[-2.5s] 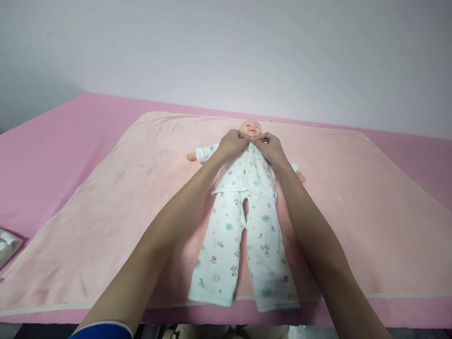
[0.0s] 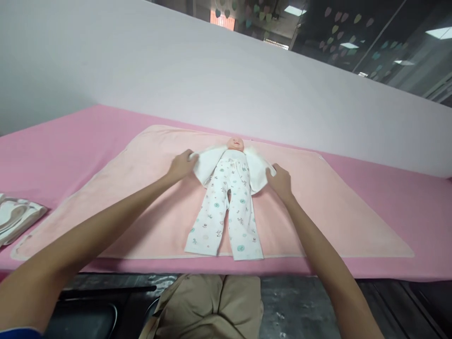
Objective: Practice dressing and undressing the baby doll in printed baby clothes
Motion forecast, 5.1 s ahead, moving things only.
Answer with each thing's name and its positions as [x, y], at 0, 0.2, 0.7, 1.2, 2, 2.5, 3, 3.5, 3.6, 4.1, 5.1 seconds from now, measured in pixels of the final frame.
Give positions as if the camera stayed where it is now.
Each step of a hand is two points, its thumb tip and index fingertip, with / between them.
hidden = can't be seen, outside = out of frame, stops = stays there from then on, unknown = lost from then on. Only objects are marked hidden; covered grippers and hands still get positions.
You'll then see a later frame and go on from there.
green-print baby shirt: [210, 164] [202, 168] stops
green-print baby pants: [228, 207] [228, 207] [228, 212] [228, 224] [225, 245] [226, 324] hidden [281, 338] outside hidden [89, 150]
left hand: [197, 159]/[195, 163] [180, 166]/[177, 168] [227, 170]/[217, 169] [222, 210]/[218, 190] [210, 242]/[212, 225] [212, 294]/[194, 261] [287, 136]/[229, 120] [250, 128]/[208, 121] [254, 143]/[220, 125] [412, 225]/[345, 188] outside/[18, 49]
right hand: [268, 173]/[269, 177] [279, 189]/[282, 188] [239, 174]/[248, 176] [238, 219]/[246, 193] [239, 242]/[245, 232] [254, 299]/[268, 271] [406, 212]/[379, 179] [415, 234]/[364, 212] [420, 265]/[388, 231] unknown

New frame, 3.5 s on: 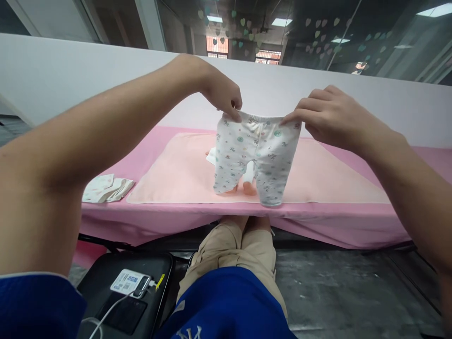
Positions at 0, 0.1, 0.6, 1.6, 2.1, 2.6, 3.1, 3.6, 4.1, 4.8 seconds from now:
baby doll with white cloth body: [246, 173] [246, 173] [246, 173] [246, 173] [246, 173] [246, 173] [238, 157] [239, 157] [251, 156] [242, 160]
green-print baby shirt: [212, 156] [212, 156] [212, 156] [212, 156] [212, 156] [212, 156] [225, 161] [225, 158] [234, 161] [255, 162]
green-print baby pants: [255, 153] [258, 154] [263, 160] [171, 133] [114, 159] [111, 169] [119, 164] stops
left hand: [244, 109]/[226, 110] [246, 115]/[231, 111] [279, 117]/[273, 118] [124, 84]/[131, 94] [79, 152]/[78, 153] [87, 152]/[76, 156] [227, 150]/[223, 146] [223, 151]/[225, 146] [221, 150]/[222, 147] [226, 135]/[224, 130]
right hand: [290, 125]/[284, 128] [289, 130]/[289, 130] [278, 128]/[282, 118] [188, 171]/[188, 169] [141, 167]/[145, 168] [199, 163]/[200, 163] [230, 149]/[230, 145] [228, 151]/[231, 143] [248, 141]/[249, 137] [253, 150]/[252, 148]

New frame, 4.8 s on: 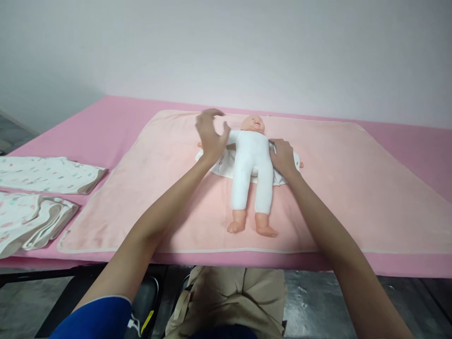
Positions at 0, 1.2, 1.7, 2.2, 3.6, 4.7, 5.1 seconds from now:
baby doll with white cloth body: [252, 160] [240, 158] [247, 159] [272, 156] [382, 175] stops
green-print baby shirt: [272, 166] [264, 164] [273, 165] [273, 165] [246, 161] [247, 209] [244, 206]
left hand: [228, 123]/[224, 114] [252, 136]/[252, 126] [234, 143]/[230, 135] [239, 140]/[233, 130] [205, 158]/[197, 160] [216, 233]/[210, 230] [221, 175]/[216, 167]
right hand: [271, 147]/[268, 141] [282, 157]/[280, 151] [293, 149]/[292, 144] [310, 142]/[312, 139] [291, 172]/[299, 176] [292, 247]/[293, 239] [280, 201]/[280, 192]

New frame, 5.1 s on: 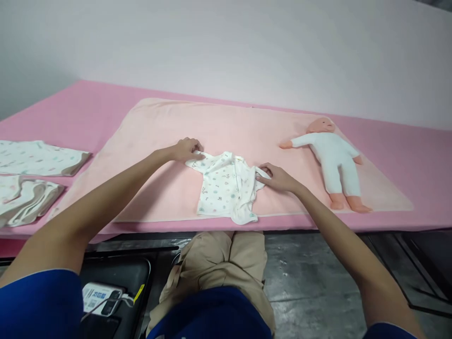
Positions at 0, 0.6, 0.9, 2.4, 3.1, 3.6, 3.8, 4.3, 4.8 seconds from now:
green-print baby shirt: [227, 186] [232, 181] [233, 180] [267, 123] [264, 132] [257, 139] [256, 159] [241, 151] [245, 190]
left hand: [205, 158]/[201, 152] [212, 155]/[207, 150] [222, 155]/[215, 153] outside/[244, 32] [271, 49]/[249, 59] [307, 8]/[271, 75] [338, 14]/[278, 86] [339, 92]/[314, 20] unknown
right hand: [257, 177]/[258, 172] [263, 167]/[268, 158] [250, 163]/[260, 162] [321, 103]/[325, 104] [322, 88]/[329, 110] [314, 59]/[294, 101] [298, 80]/[273, 106] [253, 165]/[291, 89] [228, 206]/[226, 133]

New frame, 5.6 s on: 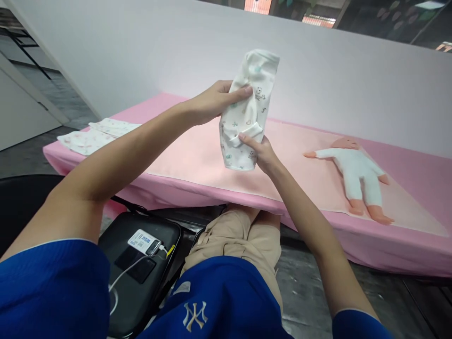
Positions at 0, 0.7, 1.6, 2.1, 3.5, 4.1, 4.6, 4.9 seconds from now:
green-print baby shirt: [247, 111] [124, 100] [130, 131] stops
pink-print baby shirt: [86, 140] [86, 140] [175, 123] [275, 104] [247, 164] [254, 160] stops
left hand: [254, 88]/[253, 102] [121, 91]/[121, 95] unknown
right hand: [239, 132]/[242, 125] [134, 109]/[146, 120] [212, 160]/[212, 162] [250, 144]/[261, 119] [288, 168]/[297, 170] [305, 156]/[309, 158] [293, 151]/[297, 147] [245, 166]/[253, 170]

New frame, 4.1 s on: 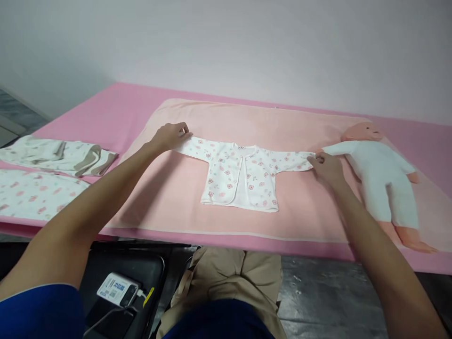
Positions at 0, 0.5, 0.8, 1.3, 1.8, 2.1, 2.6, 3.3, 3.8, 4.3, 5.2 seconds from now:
left hand: [191, 137]/[187, 137] [204, 138]/[206, 133] [233, 160]/[245, 151] [238, 156]/[239, 151] [245, 163]/[238, 162] [248, 158]/[240, 160] [222, 146]/[214, 148] [222, 163]/[228, 153] [250, 164]/[245, 158] [252, 156]/[245, 158] [268, 146]/[266, 152]
right hand: [310, 159]/[315, 163] [294, 160]/[301, 153] [229, 190]/[240, 193] [238, 193]/[247, 195] [235, 201]/[244, 207] [237, 201]/[245, 208] [208, 179]/[215, 184] [190, 231]/[179, 208] [247, 201]/[253, 200] [243, 197]/[254, 199] [289, 188]/[291, 195]

